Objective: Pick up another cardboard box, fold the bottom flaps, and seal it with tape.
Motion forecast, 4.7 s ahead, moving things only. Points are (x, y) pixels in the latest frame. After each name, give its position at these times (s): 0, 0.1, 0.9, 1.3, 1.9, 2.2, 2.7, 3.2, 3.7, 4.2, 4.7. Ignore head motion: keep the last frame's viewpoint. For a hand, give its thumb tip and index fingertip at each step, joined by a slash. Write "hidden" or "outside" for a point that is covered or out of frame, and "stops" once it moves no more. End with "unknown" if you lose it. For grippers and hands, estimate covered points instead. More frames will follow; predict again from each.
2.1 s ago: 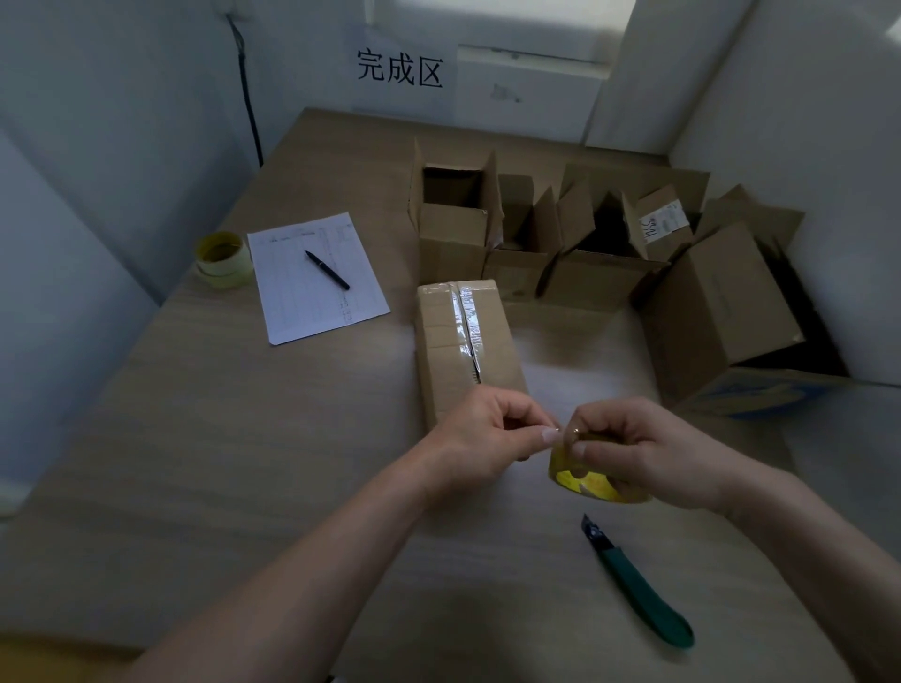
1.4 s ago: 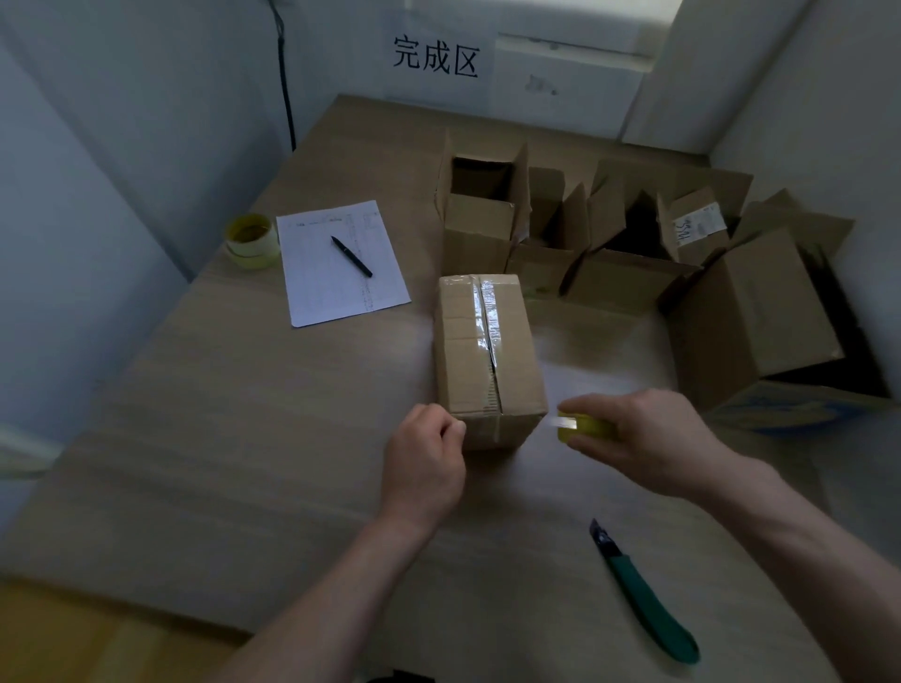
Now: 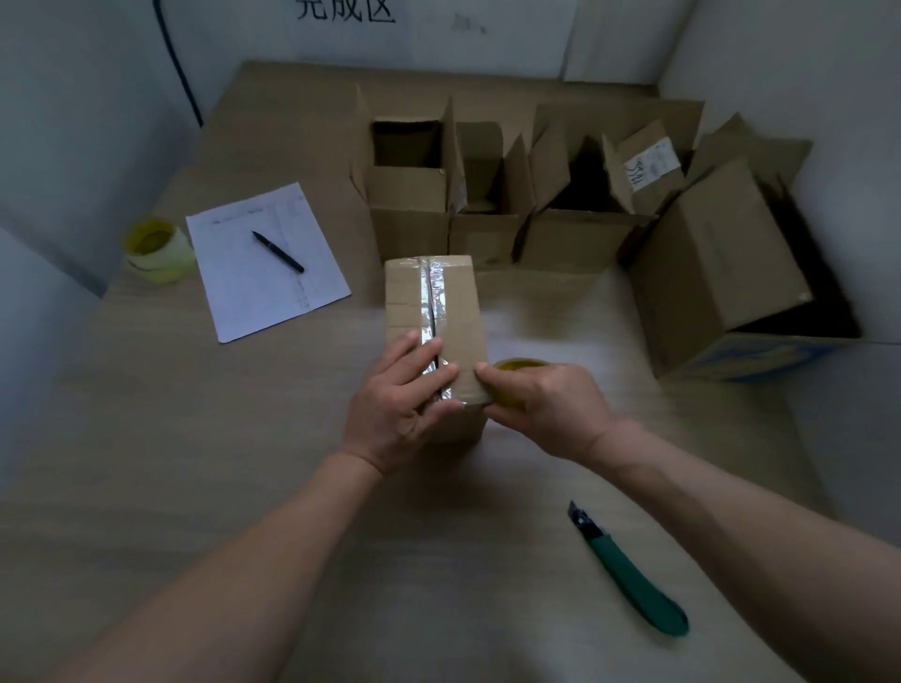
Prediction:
narrow brown cardboard box: (435, 342) (435, 341) (423, 383) (438, 400) (441, 402) (440, 409) (430, 409) (425, 403) (416, 401) (413, 396) (410, 394)
yellow roll of clear tape: (518, 380) (520, 382) (508, 431) (556, 414) (549, 403) (551, 403) (550, 402) (551, 403) (524, 423) (546, 398) (567, 375)
green utility knife: (629, 573) (629, 573) (629, 573) (629, 573) (615, 565) (585, 548) (541, 512) (607, 533) (617, 550) stops
left hand: (456, 395)/(448, 367) (457, 398)/(446, 372) (481, 472)/(493, 394) (526, 455)/(530, 378) (519, 429)/(522, 419) (520, 432)/(522, 422) (523, 433)/(524, 420) (524, 435)/(524, 423) (521, 430)/(525, 405) (509, 444)/(502, 397) (480, 417)/(505, 391)
right hand: (487, 409)/(481, 364) (487, 414)/(478, 366) (473, 459)/(468, 420) (530, 445)/(550, 434) (595, 572)/(614, 549) (571, 554)/(570, 547) (533, 517)/(532, 504) (586, 520)/(607, 487) (507, 435)/(502, 379) (501, 434)/(503, 441) (562, 396)/(564, 403)

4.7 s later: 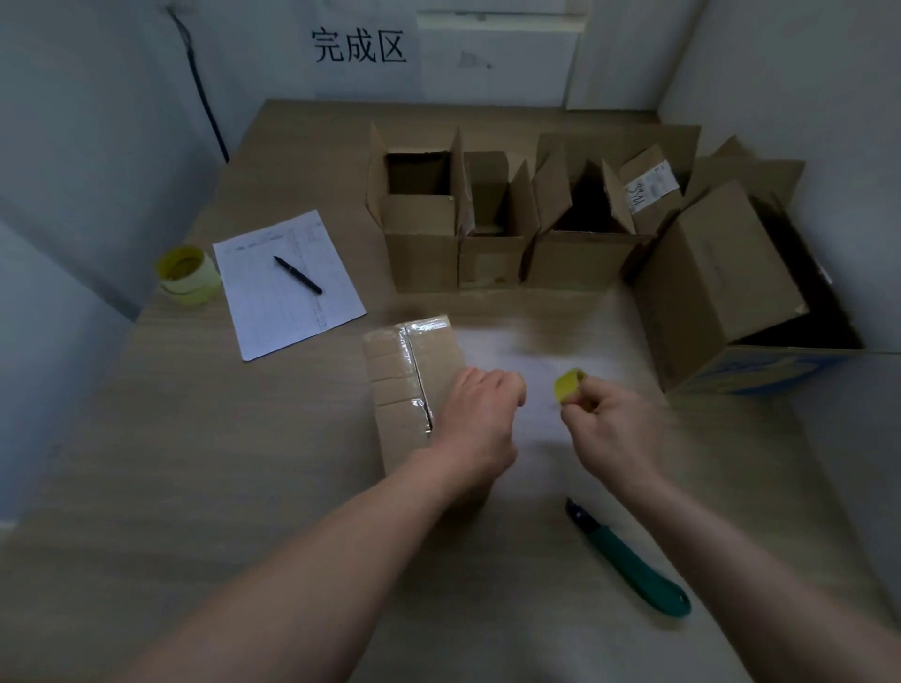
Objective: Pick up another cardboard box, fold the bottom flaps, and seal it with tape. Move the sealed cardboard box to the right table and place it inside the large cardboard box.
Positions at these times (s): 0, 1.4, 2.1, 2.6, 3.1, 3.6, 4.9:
narrow brown cardboard box: (425, 401) (423, 412) (423, 409) (429, 412) (434, 411) (517, 445) (613, 314)
yellow roll of clear tape: (573, 387) (522, 442) (552, 567) (556, 580) stops
left hand: (490, 427)/(514, 403) (469, 470)/(424, 405) (466, 473)/(423, 402) (463, 487)/(419, 393) (434, 433)/(378, 383) (442, 373)/(462, 376) (570, 313)/(575, 283)
right hand: (569, 407)/(570, 414) (513, 413)/(520, 428) (516, 615)/(535, 596) (454, 451)/(441, 423) (460, 328)/(482, 309) (603, 338)/(548, 369) (657, 283)/(654, 302)

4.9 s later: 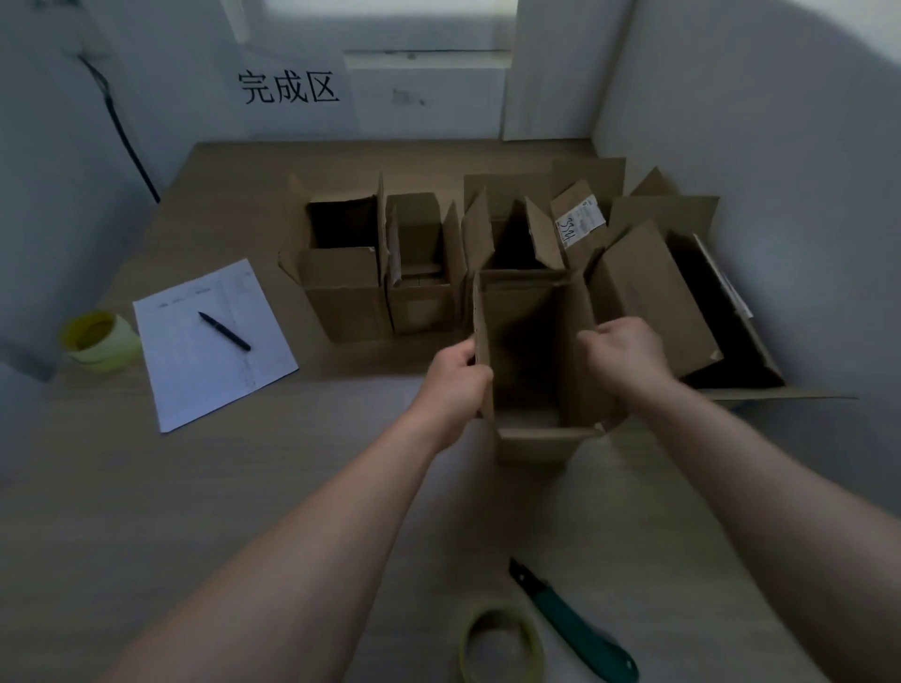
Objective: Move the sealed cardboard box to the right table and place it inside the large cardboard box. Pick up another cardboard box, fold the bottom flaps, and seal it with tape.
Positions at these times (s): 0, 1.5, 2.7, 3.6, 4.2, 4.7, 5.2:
left hand: (492, 374)/(498, 338) outside unknown
right hand: (582, 333)/(580, 352) outside unknown

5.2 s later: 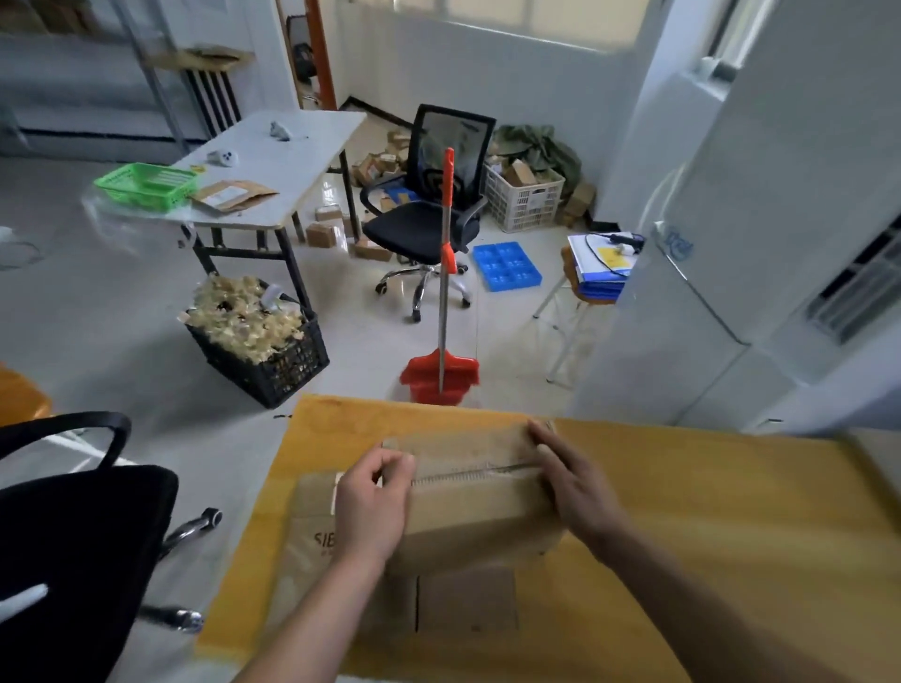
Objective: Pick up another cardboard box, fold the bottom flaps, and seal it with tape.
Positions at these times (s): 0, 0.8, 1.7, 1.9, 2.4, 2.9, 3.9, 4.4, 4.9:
cardboard box with white shipping label: (467, 496) outside outside outside outside outside outside outside outside
left hand: (408, 460)/(412, 476) outside outside outside outside outside outside outside outside
right hand: (534, 451)/(526, 422) outside outside outside outside outside outside outside outside

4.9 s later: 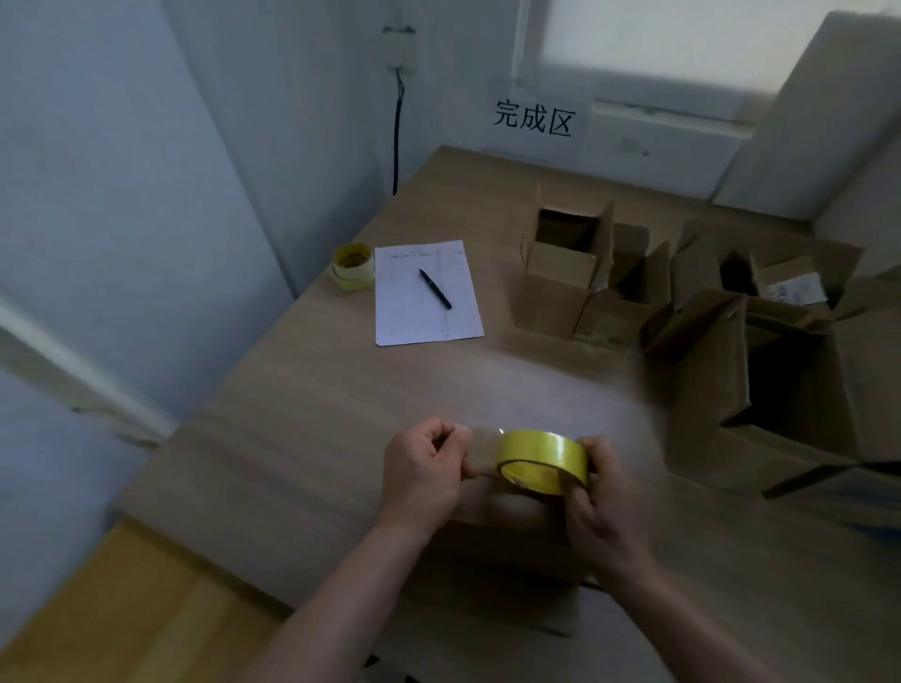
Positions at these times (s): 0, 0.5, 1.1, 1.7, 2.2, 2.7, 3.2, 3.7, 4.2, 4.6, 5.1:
yellow roll of clear tape: (542, 462) (488, 464) (487, 462) (667, 515) (691, 566) (691, 566) (691, 566) (516, 551) (541, 604) (537, 580) (520, 573)
green utility knife: (695, 651) (695, 651) (695, 651) (695, 651) (695, 651) (695, 651) (695, 651) (695, 651) (695, 651) (686, 643) (603, 584)
cardboard box with white shipping label: (504, 528) (489, 517) (505, 518) (525, 509) (533, 509) (539, 500) (533, 455) (534, 438) (546, 449) (551, 437) (551, 437)
left hand: (461, 429)/(467, 450) (402, 449)/(405, 476) (436, 442)/(443, 424) (439, 437)/(447, 418) (464, 442)/(450, 408) (495, 443)/(487, 412) (530, 445)/(520, 397) (531, 542)/(507, 514) (520, 532)/(520, 530) (528, 522)/(526, 528) (528, 523)/(528, 526)
right hand: (569, 480)/(568, 464) (518, 481)/(528, 463) (510, 478)/(521, 464) (616, 481)/(636, 476) (607, 497)/(619, 410) (577, 499)/(578, 436) (536, 491)/(589, 433) (539, 452)/(561, 458) (592, 459)/(593, 459) (669, 655)/(686, 642) (593, 590)/(580, 551)

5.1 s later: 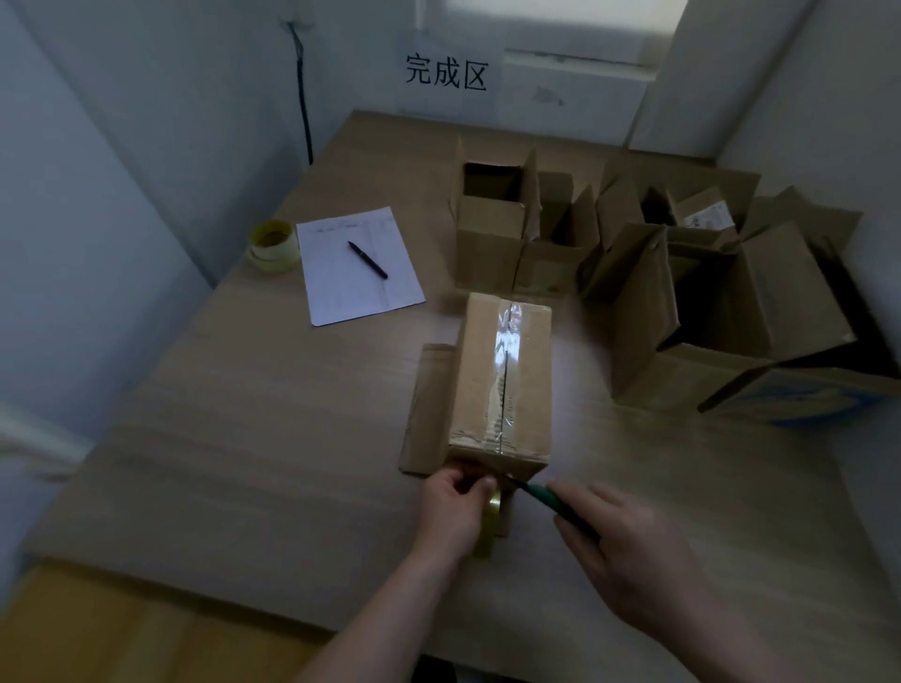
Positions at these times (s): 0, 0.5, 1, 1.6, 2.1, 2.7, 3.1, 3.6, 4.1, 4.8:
yellow roll of clear tape: (486, 520) (479, 533) (499, 521) (542, 542) (548, 559) (633, 473) (588, 443) (560, 431) (561, 430) (538, 471)
green utility knife: (566, 513) (567, 499) (631, 548) (662, 564) (662, 564) (662, 564) (662, 564) (662, 564) hidden hidden
cardboard box with white shipping label: (496, 394) (496, 394) (496, 394) (496, 394) (496, 394) (496, 394) (496, 394) (501, 376) (496, 374) (514, 390)
left hand: (491, 474)/(491, 477) (497, 467)/(490, 501) (510, 507)/(513, 505) (519, 501)/(523, 474) (531, 495)/(535, 503) (469, 413)/(467, 436) (453, 413)/(455, 429) (502, 432)/(503, 391) (462, 386)/(461, 366) (454, 371)/(462, 364)
right hand: (558, 522)/(542, 488) (555, 506)/(540, 472) (568, 530)/(583, 482) (522, 496)/(513, 506) (518, 514)/(514, 523) (597, 479)/(596, 424) (557, 446)/(554, 396) (528, 453)/(535, 404) (516, 453)/(524, 404) (499, 474)/(501, 411)

